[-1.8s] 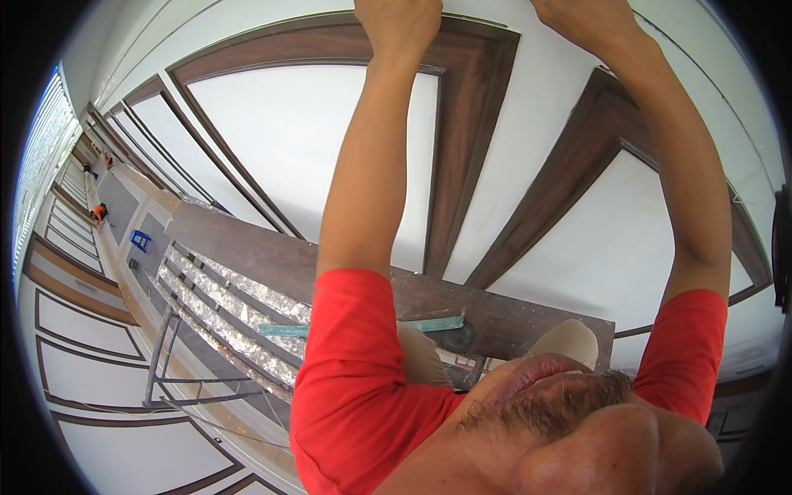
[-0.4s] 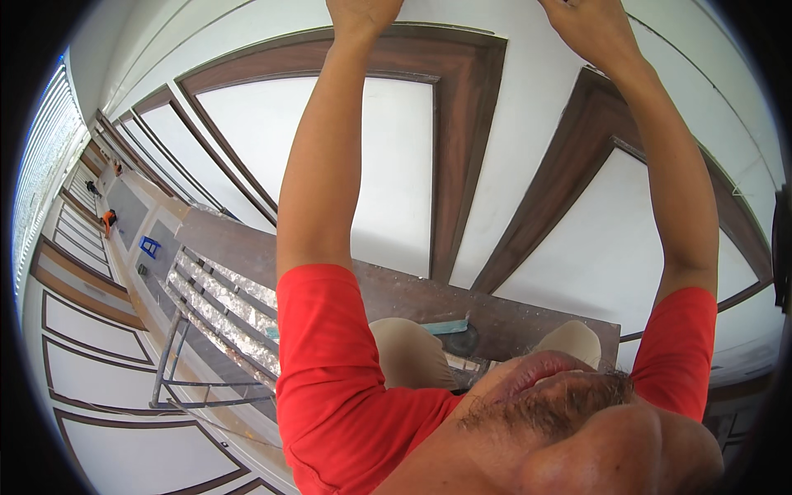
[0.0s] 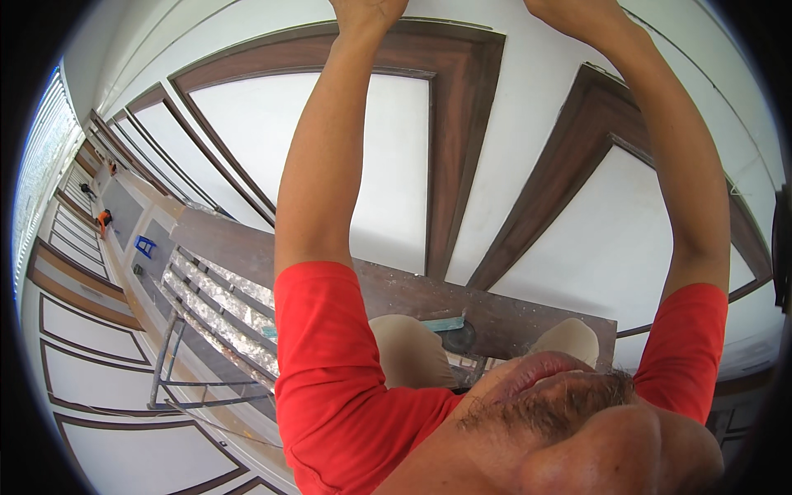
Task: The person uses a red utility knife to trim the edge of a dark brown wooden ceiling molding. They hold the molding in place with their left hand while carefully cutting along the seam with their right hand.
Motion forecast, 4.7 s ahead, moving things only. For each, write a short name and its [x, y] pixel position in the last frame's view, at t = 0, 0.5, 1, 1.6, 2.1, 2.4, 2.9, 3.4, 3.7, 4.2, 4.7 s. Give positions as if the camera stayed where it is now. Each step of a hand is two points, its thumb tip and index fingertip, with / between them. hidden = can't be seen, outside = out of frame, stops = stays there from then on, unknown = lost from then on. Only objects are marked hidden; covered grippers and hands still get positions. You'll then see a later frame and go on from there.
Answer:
left hand: outside outside outside outside outside outside [395, 3]/outside [399, 1]/outside outside outside outside

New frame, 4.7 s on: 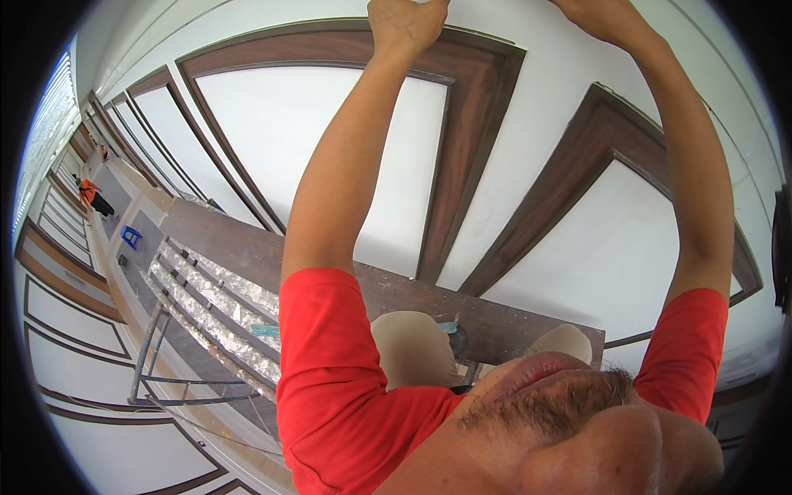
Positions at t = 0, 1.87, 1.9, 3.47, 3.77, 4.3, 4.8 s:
red utility knife: hidden [671, 84] [669, 83] [618, 27] [615, 26] [624, 31] [629, 32]
left hand: outside [477, 9]/[468, 3] [495, 33]/[488, 26] [544, 91]/[504, 43] [544, 87]/[496, 40] [548, 94]/[493, 36] [545, 100]/[489, 26]
right hand: outside [664, 86]/[662, 56] [662, 86]/[664, 57] [597, 18]/outside [597, 19]/[597, 1] [605, 23]/outside [620, 34]/[612, 7]

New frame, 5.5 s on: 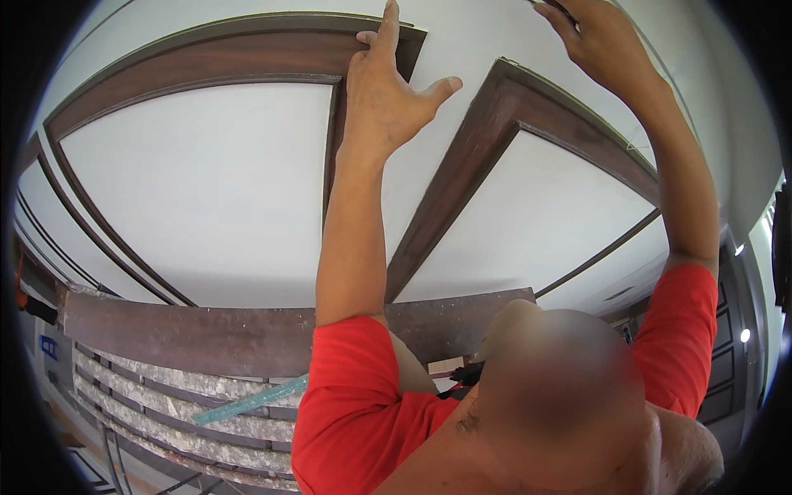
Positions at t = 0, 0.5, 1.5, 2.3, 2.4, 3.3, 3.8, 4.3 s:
red utility knife: [556, 7] [559, 13] [566, 22] [602, 53] [605, 55] hidden hidden [592, 41]
left hand: [452, 85]/[380, 6] [452, 87]/[383, 5] [462, 96]/[385, 10] [463, 97]/[387, 8] [460, 97]/[386, 8] [459, 94]/[381, 6] [456, 95]/[385, 9] [478, 108]/[388, 14]
right hand: [543, 5]/outside outside [573, 36]/[569, 12] [618, 77]/[616, 51] [619, 77]/[616, 50] outside [558, 23]/outside [597, 54]/[594, 29]

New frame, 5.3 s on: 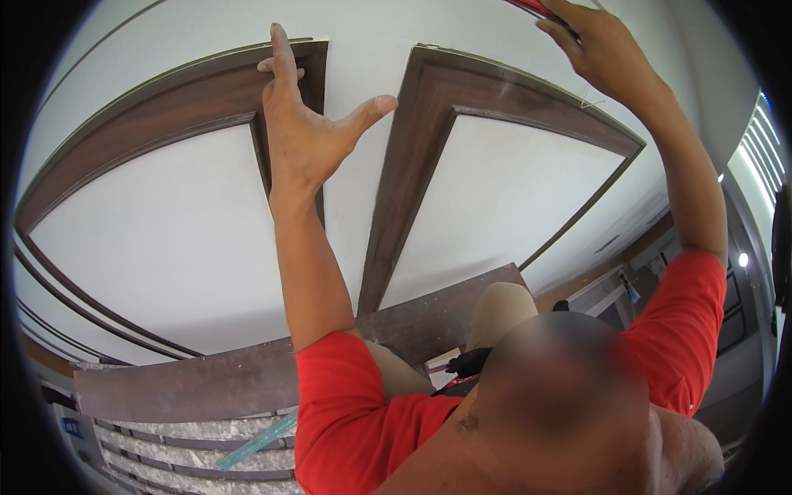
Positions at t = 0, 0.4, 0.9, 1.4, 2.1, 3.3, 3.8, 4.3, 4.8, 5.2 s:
red utility knife: [536, 9] outside hidden hidden outside [563, 89] [569, 108] [566, 116] [513, 26] hidden
left hand: [398, 107]/[273, 35] [402, 104]/[277, 33] [406, 107]/[277, 31] [406, 105]/[277, 33] [337, 40]/[270, 25] outside outside outside [428, 76]/[387, 59] [347, 67]/[291, 43]
right hand: [547, 23]/outside outside outside outside outside [561, 111]/[569, 84] [564, 126]/[572, 102] [560, 136]/[566, 113] [509, 35]/[501, 6] [486, 0]/outside

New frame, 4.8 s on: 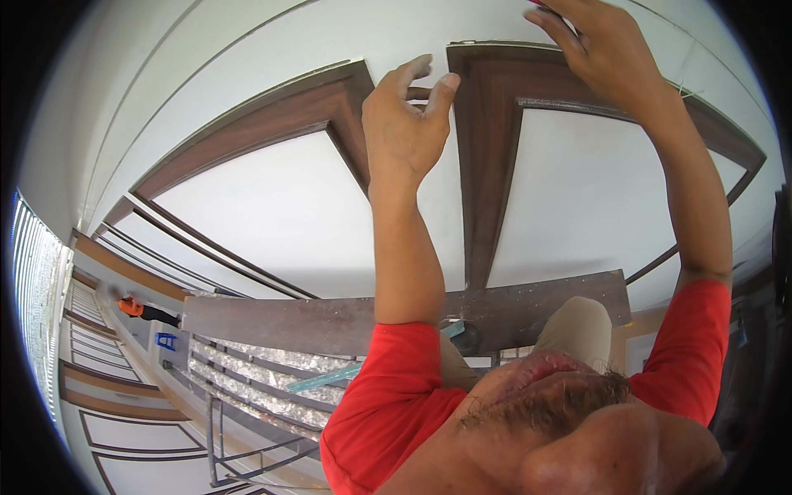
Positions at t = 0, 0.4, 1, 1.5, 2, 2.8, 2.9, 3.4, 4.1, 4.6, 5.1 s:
left hand: [460, 81]/[427, 65] [390, 80]/[335, 67] [400, 83]/[328, 71] [410, 92]/[314, 73] [403, 98]/[304, 74] [411, 98]/[308, 73] [411, 99]/[307, 75] [415, 100]/[307, 77] [411, 97]/[311, 74] [412, 91]/[310, 72] [424, 95]/[312, 73]
right hand: [538, 16]/outside outside outside outside outside outside outside outside outside [571, 2]/outside outside

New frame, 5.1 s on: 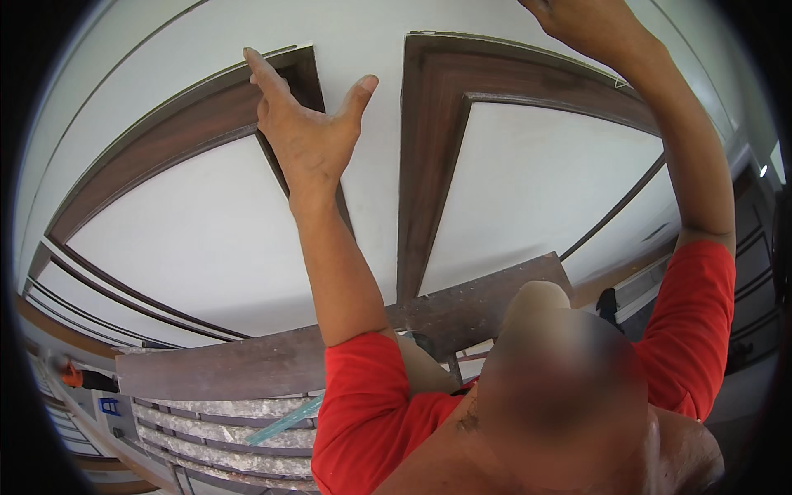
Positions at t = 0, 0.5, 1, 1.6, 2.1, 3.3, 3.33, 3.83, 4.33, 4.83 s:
left hand: [378, 83]/[251, 58] [384, 87]/[251, 60] [386, 88]/[248, 61] [387, 95]/[248, 63] [388, 97]/[251, 59] [392, 97]/[250, 57] [392, 97]/[250, 56] [389, 101]/[249, 60] [383, 101]/[249, 62] [388, 107]/[252, 60]
right hand: outside outside outside outside outside [579, 9]/outside [580, 10]/outside [587, 14]/outside [594, 18]/outside [603, 25]/outside

